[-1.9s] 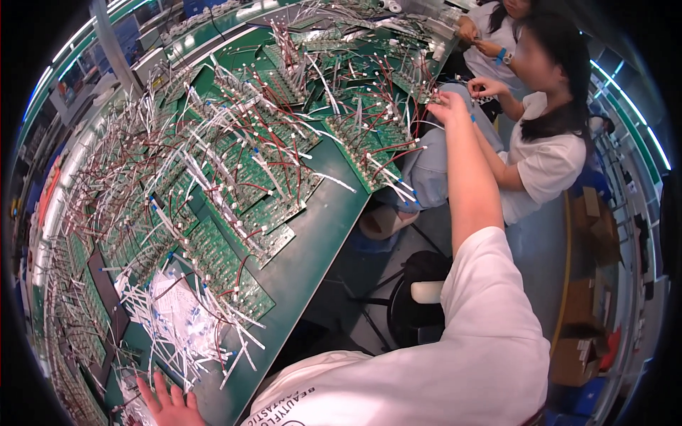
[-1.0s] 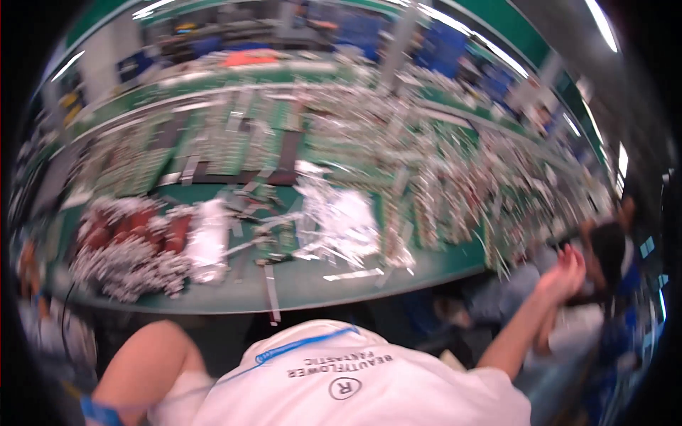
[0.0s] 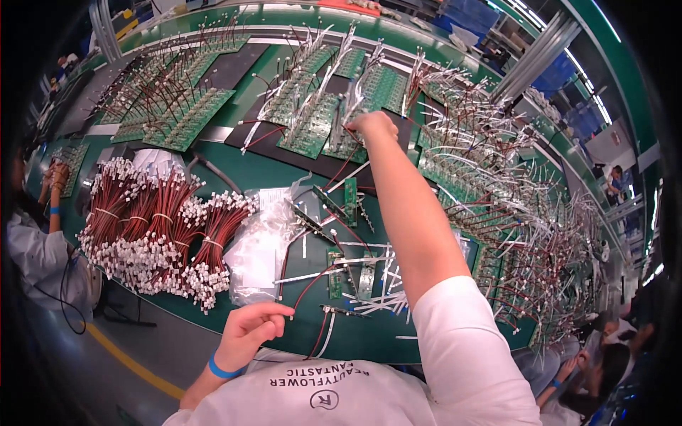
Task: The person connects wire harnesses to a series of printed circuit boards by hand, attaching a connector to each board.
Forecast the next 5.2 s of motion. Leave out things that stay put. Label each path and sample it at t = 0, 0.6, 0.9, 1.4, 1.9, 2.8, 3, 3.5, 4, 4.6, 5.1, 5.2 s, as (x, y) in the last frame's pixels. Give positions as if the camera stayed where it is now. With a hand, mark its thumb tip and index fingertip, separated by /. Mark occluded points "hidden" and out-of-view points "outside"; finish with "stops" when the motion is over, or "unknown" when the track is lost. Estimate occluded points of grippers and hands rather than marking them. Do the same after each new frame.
green circuit board panel with wires: (352, 126) (440, 126) (483, 335) (445, 375) (429, 377) (392, 367) (392, 359) (393, 340) (385, 309) (395, 287) (369, 279) (373, 280)
white ribbon cable with blue tip: hidden hidden hidden (452, 257) (426, 295) (460, 322) (459, 322) (443, 308) (471, 312) (446, 315) (430, 316) (415, 350)
white ribbon cable with blue tip: hidden hidden hidden hidden hidden (461, 298) (459, 303) (431, 293) (455, 298) hidden hidden hidden
left hand: (276, 328)/(291, 311) (260, 334)/(279, 306) (295, 345)/(316, 315) (344, 242)/(400, 243) (377, 297)/(396, 267) (375, 303)/(416, 286) (372, 303)/(417, 289) (378, 287)/(433, 263) (375, 298)/(448, 268) (367, 255)/(427, 251) (342, 223)/(406, 235) (341, 224)/(405, 236)
right hand: (362, 124)/(374, 126) (448, 108)/(438, 106) (459, 174)/(441, 175) (437, 253)/(427, 240) (435, 294)/(410, 286) (512, 244)/(499, 223) (489, 291)/(480, 272) (450, 350)/(455, 337) (432, 343)/(441, 339) (420, 327)/(416, 314) (397, 313)/(398, 309) (399, 315)/(397, 311)

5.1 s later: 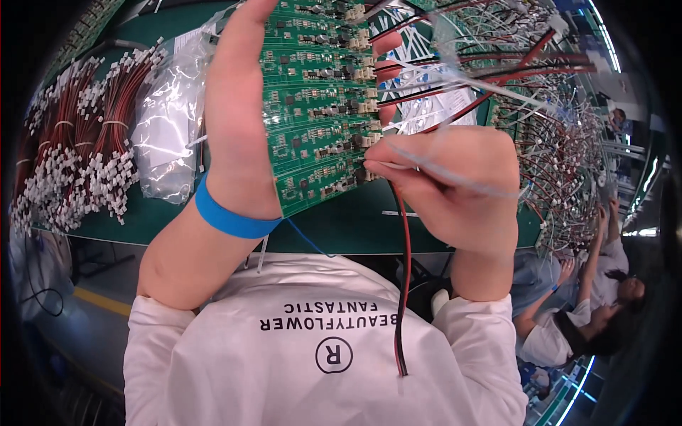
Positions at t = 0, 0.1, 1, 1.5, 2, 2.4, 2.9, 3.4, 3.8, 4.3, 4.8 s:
green circuit board panel with wires: (318, 85) (327, 86) (321, 90) (312, 72) (301, 77) (300, 83) (303, 85) (302, 84) (301, 85) (298, 86) (307, 93)
white ribbon cable with blue tip: (448, 176) (422, 241) (440, 210) (516, 149) (506, 166) (453, 166) (439, 179) (423, 187) (433, 171) (419, 175) (430, 183)
white ribbon cable with blue tip: hidden hidden hidden (423, 54) (425, 33) (420, 45) (437, 64) (421, 71) (434, 48) (428, 63) (389, 68)
left hand: outside/(392, 9) outside/(389, 11) outside/(409, 16) outside/(385, 9) outside/(362, 3) outside/(380, 3) (219, 56)/outside (228, 44)/outside (238, 40)/outside (240, 55)/(251, 9) (286, 33)/(286, 4)
right hand: (385, 169)/(386, 160) (387, 173)/(383, 164) (391, 179)/(388, 173) (492, 139)/(498, 125) (457, 171)/(462, 136) (393, 151)/(397, 133) (370, 164)/(385, 143) (374, 163)/(380, 146) (374, 159)/(387, 149) (376, 160)/(378, 148) (371, 155)/(374, 144)

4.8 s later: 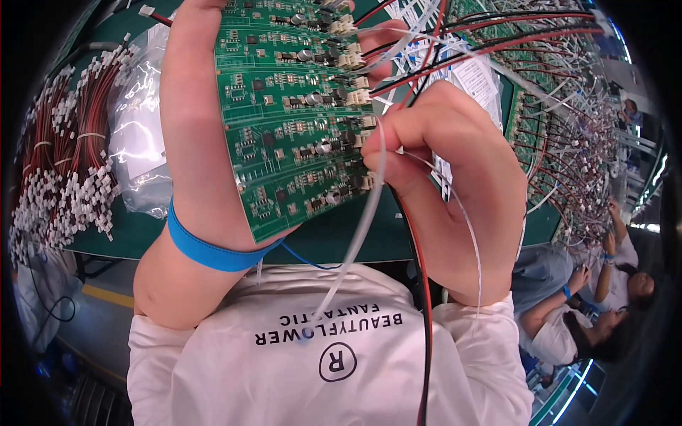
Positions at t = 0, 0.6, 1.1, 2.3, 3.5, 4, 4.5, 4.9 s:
green circuit board panel with wires: (291, 80) (295, 79) (294, 74) (289, 78) (299, 67) (336, 81) (339, 87) (339, 90)
white ribbon cable with blue tip: (458, 199) (449, 209) (470, 185) (447, 184) (446, 213) (483, 135) (446, 233) (467, 238)
white ribbon cable with blue tip: (405, 43) (403, 44) (414, 29) (443, 46) hidden (476, 40) (468, 116) (460, 154)
left hand: (249, 2)/outside (230, 11)/outside (217, 10)/outside (163, 43)/outside outside outside (283, 6)/outside outside
right hand: (382, 159)/(386, 146) (369, 152)/(381, 148) (386, 155)/(388, 149) (392, 164)/(389, 157) (390, 182)/(386, 168) (461, 150)/(438, 153) (412, 173)/(410, 136) (402, 160)/(407, 136)

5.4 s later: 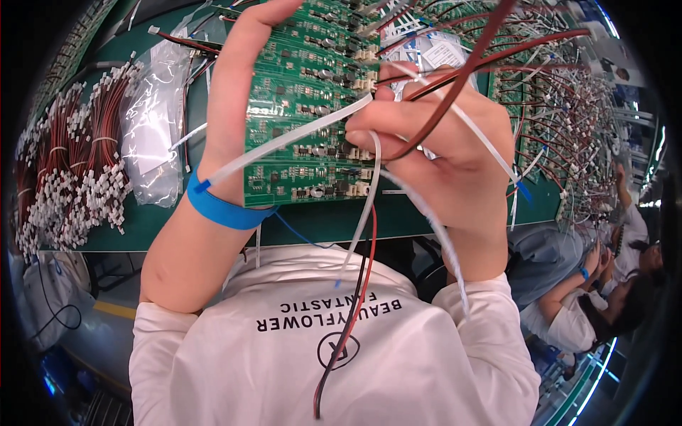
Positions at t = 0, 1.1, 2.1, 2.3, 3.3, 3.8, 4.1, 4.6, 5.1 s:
green circuit board panel with wires: (309, 85) (217, 46) (270, 55) (265, 60) (281, 56) (280, 56) (292, 53) (286, 54) (309, 59)
white ribbon cable with blue tip: (435, 222) (382, 105) (437, 187) (446, 177) (401, 188) (391, 184) (397, 174) (390, 172) (387, 188)
white ribbon cable with blue tip: (421, 96) (493, 35) (528, 70) (514, 81) (488, 194) (463, 207) (466, 207) (433, 223) (420, 208)
left hand: outside/(378, 8) (163, 17)/outside outside outside (182, 0)/outside (127, 42)/outside (169, 12)/outside (315, 96)/outside (279, 99)/(186, 21)
right hand: (363, 142)/(362, 122) (456, 51)/(449, 40) (447, 87)/(434, 84) (437, 94)/(424, 80) (386, 145)/(385, 110) (378, 142)/(379, 126) (378, 139)/(388, 132) (394, 176)/(392, 131) (370, 157)/(362, 140)

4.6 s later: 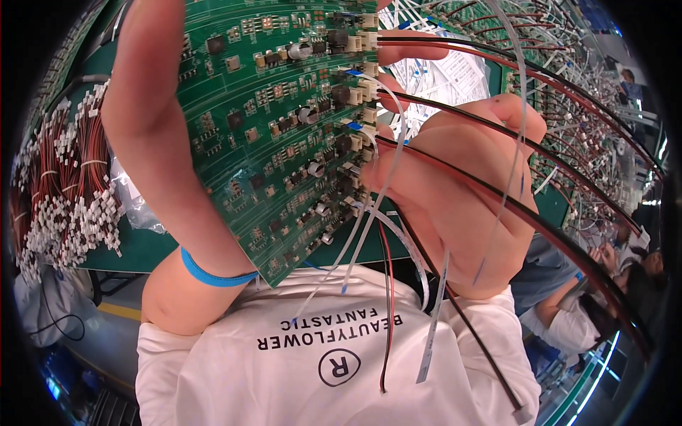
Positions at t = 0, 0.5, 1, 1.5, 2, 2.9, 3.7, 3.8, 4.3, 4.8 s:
green circuit board panel with wires: (279, 85) (310, 84) (305, 86) (300, 87) (280, 83) (304, 83) (324, 96) (312, 107) (302, 100) (313, 113)
white ribbon cable with blue tip: (405, 240) (399, 241) (375, 226) (364, 238) (397, 251) (388, 238) (410, 252) (418, 257) (368, 167) (409, 255)
white ribbon cable with blue tip: (443, 266) (431, 247) (397, 209) (388, 195) (400, 217) (413, 233) (416, 239) (438, 258) (329, 273) (453, 161)
left hand: (318, 130)/(117, 25) (275, 134)/(159, 41) (231, 95)/(214, 19) (218, 36)/outside (209, 13)/outside (203, 33)/(387, 16) (173, 47)/outside (210, 54)/(286, 13) (266, 15)/(402, 43) (289, 10)/(398, 28)
right hand: (404, 209)/(406, 166) (378, 186)/(371, 175) (370, 170)/(362, 159) (363, 168)/(353, 152) (403, 157)/(376, 145) (440, 139)/(412, 119) (426, 164)/(411, 137) (431, 135)/(403, 117) (419, 148)/(404, 126) (392, 171)/(387, 155)

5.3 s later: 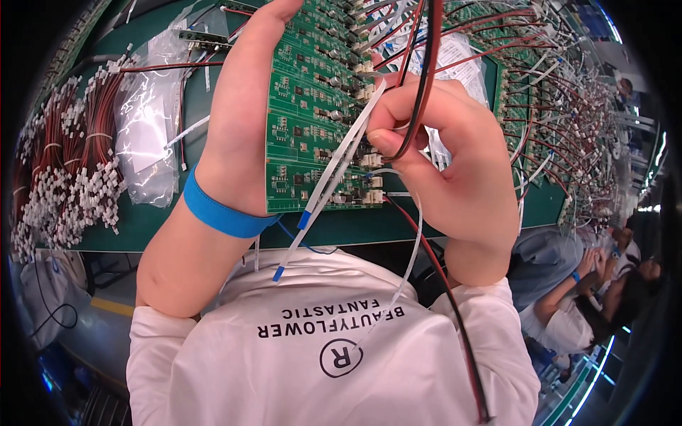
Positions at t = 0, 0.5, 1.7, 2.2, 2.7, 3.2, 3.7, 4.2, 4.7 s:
green circuit board panel with wires: (320, 91) (308, 96) (279, 77) (279, 83) (285, 78) (311, 50) (332, 44) (340, 54) (347, 56)
white ribbon cable with blue tip: (419, 229) (399, 219) (385, 218) (359, 205) (381, 194) (374, 196) (398, 185) (390, 185) (396, 188)
white ribbon cable with blue tip: (410, 122) (386, 111) hidden hidden hidden (426, 184) (435, 184) (428, 172) hidden
left hand: outside/(351, 5) outside/(350, 3) outside outside/(356, 5) outside/(342, 4) (219, 2)/outside outside/(411, 2) (258, 21)/outside (310, 57)/(357, 15)
right hand: (385, 139)/(386, 132) (375, 141)/(377, 139) (380, 156)/(371, 138) (367, 165)/(362, 149) (378, 170)/(370, 149) (460, 85)/(423, 72) (419, 118)/(402, 86) (403, 136)/(390, 95) (386, 112)/(384, 106)

